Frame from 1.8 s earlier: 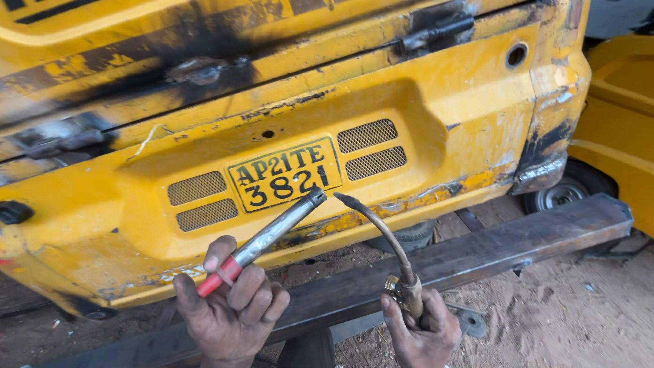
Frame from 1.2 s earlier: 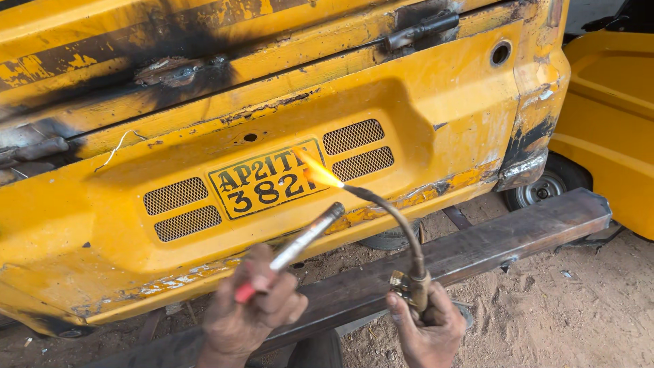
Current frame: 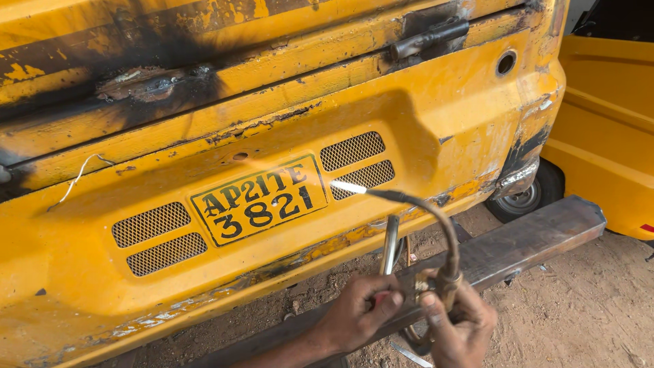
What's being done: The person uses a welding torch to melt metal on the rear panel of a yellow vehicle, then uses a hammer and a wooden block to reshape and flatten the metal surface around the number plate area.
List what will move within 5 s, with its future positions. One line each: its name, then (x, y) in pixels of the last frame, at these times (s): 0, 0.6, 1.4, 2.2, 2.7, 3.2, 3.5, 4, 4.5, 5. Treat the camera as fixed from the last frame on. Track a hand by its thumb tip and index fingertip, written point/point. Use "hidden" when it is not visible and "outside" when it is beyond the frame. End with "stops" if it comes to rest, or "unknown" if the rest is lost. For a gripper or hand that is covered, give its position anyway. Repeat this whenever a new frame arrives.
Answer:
brass gas welding torch: (448, 281) (438, 259) (448, 293) (426, 189) (420, 184) (418, 183) (415, 182) (433, 182) (425, 184) (411, 181)
steel gas lighter with red handle: (388, 258) (364, 272) (381, 284) (382, 289) (381, 291) (376, 274) (372, 263) (366, 245) (382, 205) (372, 206)
left hand: (400, 300)/(391, 312) (380, 317)/(370, 321) (391, 326)/(379, 339) (391, 333)/(386, 342) (377, 335)/(397, 330) (376, 337)/(400, 313) (381, 336)/(399, 317) (386, 265)/(396, 247) (404, 205)/(414, 192) (393, 206)/(402, 192)
right hand: (427, 294)/(431, 276) (418, 278)/(421, 260) (423, 304)/(429, 289) (414, 215)/(413, 204) (408, 210)/(407, 198) (406, 210)/(405, 198) (405, 209)/(404, 195) (419, 210)/(414, 200) (413, 210)/(406, 201) (403, 206)/(397, 203)

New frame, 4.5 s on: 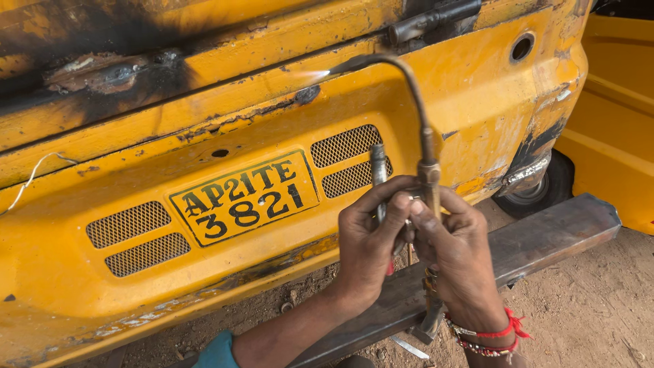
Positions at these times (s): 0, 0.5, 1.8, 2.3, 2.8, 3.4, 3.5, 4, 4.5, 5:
brass gas welding torch: (429, 176) (414, 172) (407, 172) (407, 173) (406, 173) (405, 173) (414, 177) (427, 181) (417, 177) (408, 175)
steel gas lighter with red handle: (381, 199) (370, 200) (363, 201) (363, 202) (362, 202) (363, 204) (366, 204) (370, 206) (364, 210) (359, 212)
left hand: (406, 201)/(417, 185) (393, 200)/(403, 184) (389, 201)/(398, 186) (389, 202)/(398, 186) (388, 201)/(398, 186) (389, 202)/(398, 187) (394, 206)/(403, 190) (395, 211)/(404, 197) (390, 207)/(397, 197) (382, 205)/(391, 198)
right hand: (415, 205)/(407, 193) (404, 200)/(397, 195) (400, 201)/(391, 196) (401, 200)/(391, 194) (399, 201)/(391, 196) (399, 204)/(393, 200) (401, 211)/(399, 204) (405, 221)/(403, 213) (397, 215)/(398, 215) (392, 212)/(391, 212)

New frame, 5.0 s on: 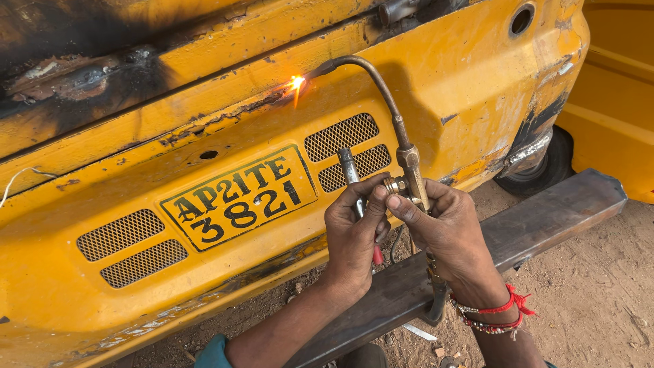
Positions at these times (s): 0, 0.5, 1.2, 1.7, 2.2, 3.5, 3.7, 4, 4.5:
brass gas welding torch: (409, 159) (408, 160) (406, 162) (404, 160) (408, 162) (407, 163) (406, 164) (419, 173) (410, 174)
steel gas lighter with red handle: (359, 201) (357, 202) (356, 204) (354, 202) (358, 204) (359, 204) (359, 205) (384, 263) (383, 301)
left hand: (383, 193)/(391, 184) (382, 193)/(390, 183) (381, 195)/(390, 187) (380, 193)/(387, 184) (382, 195)/(390, 187) (383, 195)/(391, 188) (384, 195)/(392, 188) (404, 271)/(410, 255) (395, 317)/(413, 305)
right hand: (394, 200)/(392, 199) (393, 200)/(392, 199) (394, 201)/(392, 201) (394, 200)/(392, 204) (395, 200)/(392, 202) (397, 202)/(393, 204) (397, 203)/(395, 206) (405, 211)/(397, 183) (395, 209)/(384, 190)

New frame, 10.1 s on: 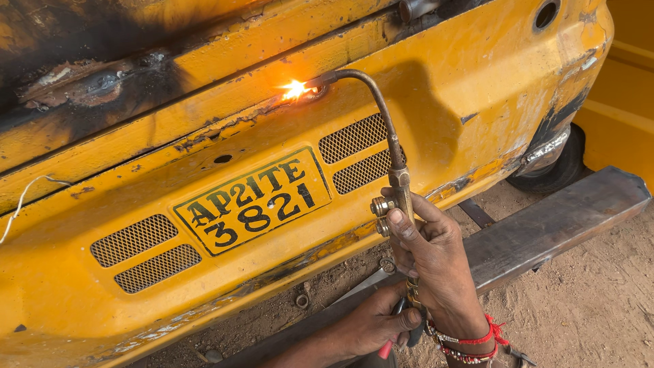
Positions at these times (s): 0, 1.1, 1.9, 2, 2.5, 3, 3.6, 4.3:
brass gas welding torch: (400, 180) (395, 181) (392, 181) (392, 181) (391, 181) (386, 180) (337, 311) (358, 217)
steel gas lighter with red handle: (394, 324) (394, 322) (395, 321) (395, 322) (394, 320) (396, 306) (423, 297) (396, 354)
left hand: (412, 312)/(425, 308) (415, 310)/(427, 305) (415, 308)/(427, 305) (415, 309)/(427, 305) (413, 309)/(427, 302) (409, 308)/(421, 297) outside (409, 334)/(398, 323)
right hand: (394, 213)/(384, 195) (389, 213)/(379, 197) (386, 213)/(376, 197) (387, 213)/(376, 197) (386, 214)/(377, 198) (378, 218)/(370, 195) (355, 367)/(337, 306) (412, 294)/(387, 296)

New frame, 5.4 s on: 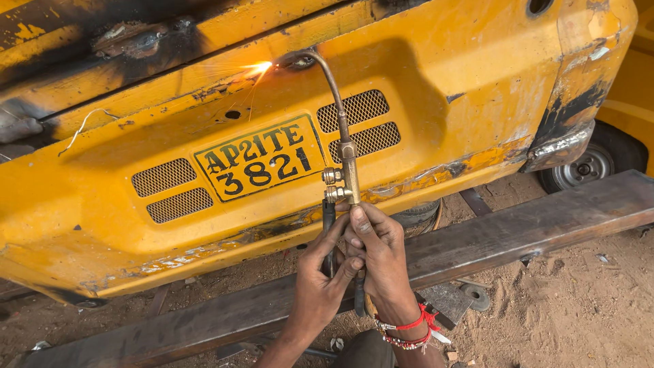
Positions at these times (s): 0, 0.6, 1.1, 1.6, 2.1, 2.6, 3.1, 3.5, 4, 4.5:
brass gas welding torch: (348, 153) (348, 153) (349, 151) (353, 146) (357, 141) stops
steel gas lighter with red handle: (329, 240) (330, 241) (331, 239) (325, 241) (342, 244) stops
left hand: (366, 261)/(345, 213) (365, 261)/(349, 216) (364, 259)/(348, 213) (341, 256)/(340, 215) (373, 283)/(358, 219) stops
right hand: (357, 210)/(337, 209) (358, 208)/(337, 206) (358, 207)/(337, 205) (362, 204)/(343, 202) (371, 202)/(349, 199) stops

